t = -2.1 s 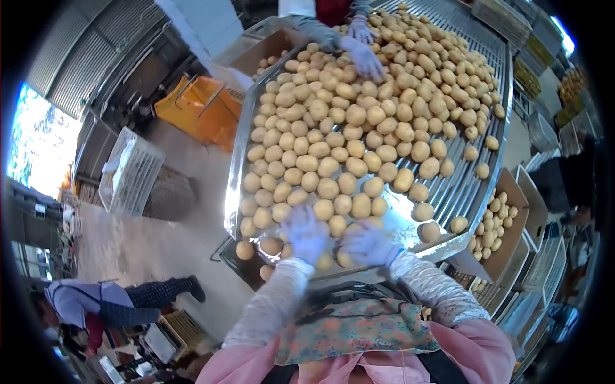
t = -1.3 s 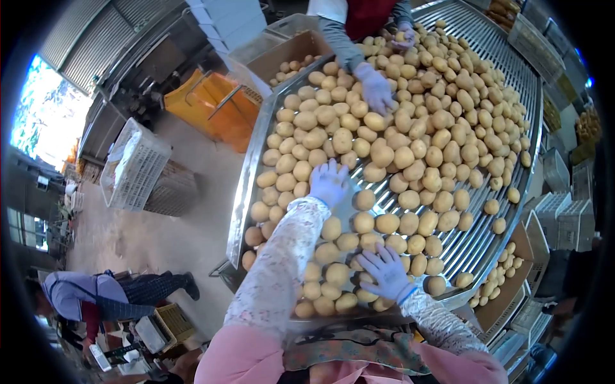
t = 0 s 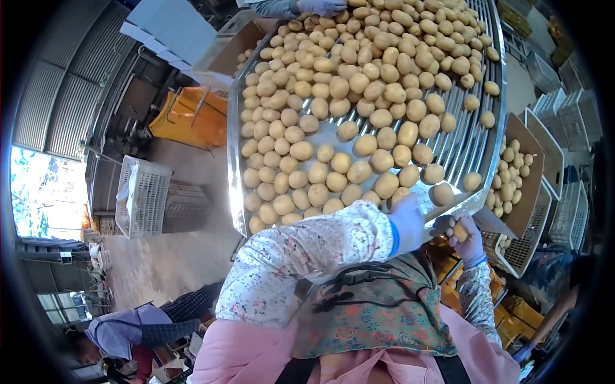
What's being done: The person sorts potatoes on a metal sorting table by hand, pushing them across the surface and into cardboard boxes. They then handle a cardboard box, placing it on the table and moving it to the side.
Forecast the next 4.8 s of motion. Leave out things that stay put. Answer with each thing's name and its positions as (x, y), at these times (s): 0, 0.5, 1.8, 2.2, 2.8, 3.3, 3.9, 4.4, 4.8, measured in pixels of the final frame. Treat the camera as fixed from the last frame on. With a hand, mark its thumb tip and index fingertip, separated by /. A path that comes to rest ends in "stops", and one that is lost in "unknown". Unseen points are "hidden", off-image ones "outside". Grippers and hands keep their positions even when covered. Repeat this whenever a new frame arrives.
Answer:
white cardboard box with green print: hidden hidden (580, 232) (580, 232) (580, 232) hidden (519, 70) (530, 85) (545, 98)
yellow potato: (460, 231) hidden (465, 238) (472, 255) (552, 200) hidden hidden hidden hidden
left hand: (411, 242)/(405, 234) (525, 180)/(532, 197) (374, 239)/(378, 214) (359, 208)/(349, 187) (366, 216)/(361, 192) stops
right hand: (463, 217)/(457, 216) (457, 208)/(449, 205) (474, 223)/(465, 224) (476, 246)/(473, 238) (552, 205)/(544, 199) (483, 123)/(494, 95) (507, 126)/(506, 117) (508, 125)/(505, 114) (562, 133)/(558, 115)

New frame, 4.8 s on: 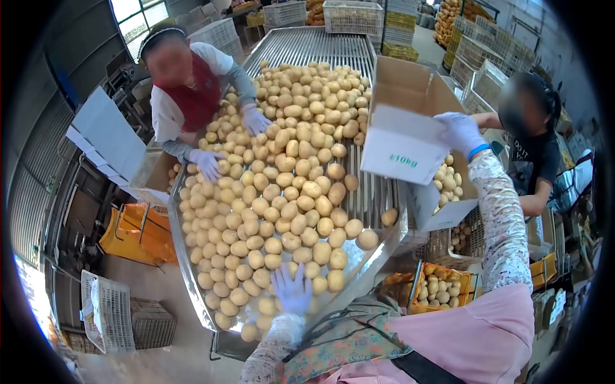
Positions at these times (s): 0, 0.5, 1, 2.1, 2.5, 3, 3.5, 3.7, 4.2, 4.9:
white cardboard box with green print: (411, 120) (440, 122) (441, 154) (432, 196) stops
left hand: (310, 280)/(302, 266) (310, 280)/(302, 265) (310, 281)/(302, 266) (303, 300)/(289, 284) (264, 300)/(248, 289) (280, 272)/(257, 263) (283, 312)/(258, 299) (310, 293)/(278, 283) (299, 304)/(276, 292) (302, 275)/(283, 265)
right hand: (441, 133)/(434, 122) (481, 151)/(477, 142) (477, 218)/(471, 208) (357, 269)/(345, 251) (300, 313)/(285, 303) (307, 222)/(305, 200) (323, 279)/(311, 265) (296, 244)/(294, 226) (350, 218)/(335, 224) (401, 203)/(407, 186)

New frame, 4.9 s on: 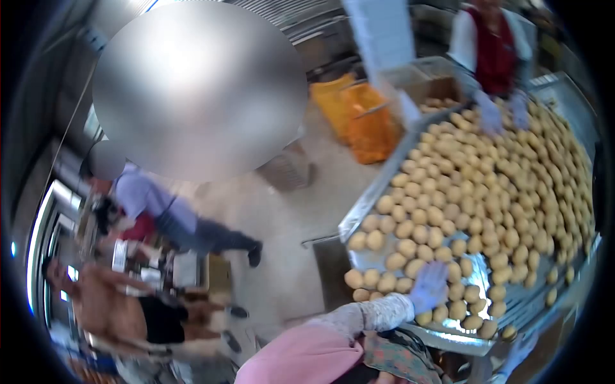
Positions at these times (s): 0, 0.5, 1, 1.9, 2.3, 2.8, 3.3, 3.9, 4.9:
left hand: (442, 290)/(444, 267) (399, 277)/(401, 262) (433, 288)/(439, 271) (426, 290)/(438, 275) (404, 303)/(418, 287) (436, 266)/(432, 240) (421, 264)/(423, 236) (387, 297)/(402, 277) (415, 269)/(415, 244)
right hand: (520, 335)/(535, 330) (433, 302)/(440, 282) (438, 303)/(436, 290) (437, 307)/(441, 295) (427, 321)/(438, 301) (441, 298)/(446, 292) (451, 239)/(464, 222) (463, 304)/(472, 295) (465, 297)/(483, 275)

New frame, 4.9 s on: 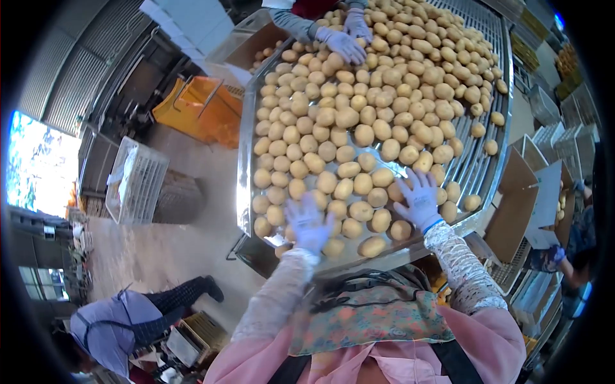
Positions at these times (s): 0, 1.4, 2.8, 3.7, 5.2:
left hand: (329, 215)/(312, 195) (360, 245)/(355, 219) (393, 167)/(389, 149) (363, 262)/(362, 236) (352, 217)/(344, 189)
right hand: (397, 205)/(399, 177) (370, 187)/(360, 168) (505, 203)/(517, 195) (408, 141)/(413, 123) (494, 198)/(512, 188)

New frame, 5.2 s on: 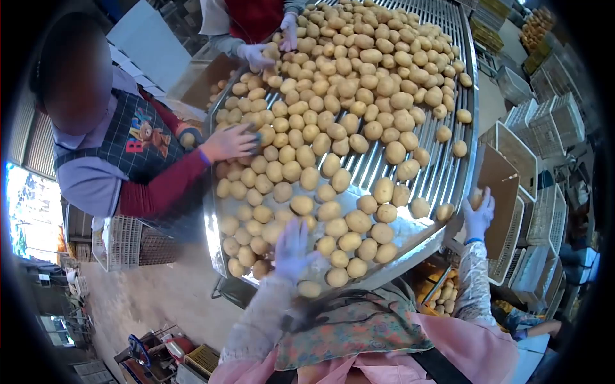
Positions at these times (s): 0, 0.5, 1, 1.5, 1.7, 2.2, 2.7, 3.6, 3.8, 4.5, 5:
yellow potato: hidden hidden hidden (344, 127) (339, 141) (433, 186) hidden hidden hidden hidden hidden
yellow potato: hidden hidden hidden hidden hidden hidden hidden (454, 194) (483, 208) hidden hidden
left hand: (318, 250)/(305, 224) (302, 282)/(292, 260) (316, 276)/(298, 252) (332, 276)/(321, 249) (312, 274)/(300, 254) (290, 275)/(278, 254) (320, 295)/(312, 272) (276, 268)/(253, 254) (299, 241)/(273, 231) (302, 247)/(290, 233) (305, 268)/(296, 254)
right hand: (469, 202)/(487, 188) (341, 264)/(331, 242) (357, 131)/(359, 113) (362, 188)/(356, 177) (335, 163)/(329, 152) (431, 190)/(428, 174) (371, 263)/(363, 238) (447, 197)/(452, 179) (466, 208)/(478, 191) (356, 275)/(344, 254) (353, 249)/(344, 251)

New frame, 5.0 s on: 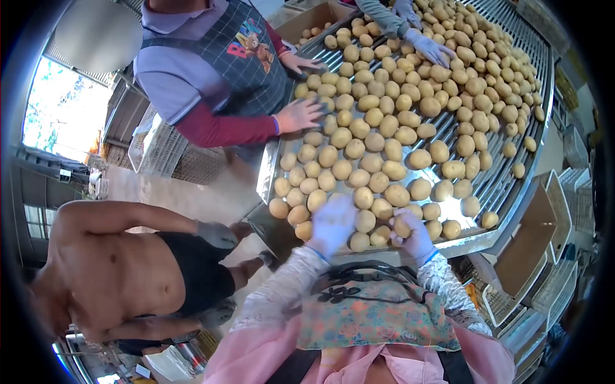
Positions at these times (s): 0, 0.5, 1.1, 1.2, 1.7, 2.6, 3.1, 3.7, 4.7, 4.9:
yellow potato: (403, 227) (401, 230) (419, 248) (420, 250) (518, 248) hidden hidden hidden hidden hidden
yellow potato: hidden hidden (406, 219) (419, 228) (529, 244) hidden hidden hidden hidden hidden
left hand: (353, 219)/(350, 202) (323, 200)/(323, 185) (400, 232)/(409, 194) (410, 242)/(424, 202) (340, 215)/(331, 188) (349, 226)/(334, 201) (345, 220)/(332, 200) (327, 209)/(315, 185) (342, 174)/(343, 159) (346, 174)/(345, 156)
right hand: (406, 215)/(395, 215) (408, 215)/(395, 207) (425, 232)/(409, 215) (426, 236)/(412, 212) (523, 242)/(534, 240) (375, 248)/(363, 229) (349, 221)/(347, 212) (410, 201)/(415, 181) (362, 249)/(352, 236) (396, 239)/(392, 225)

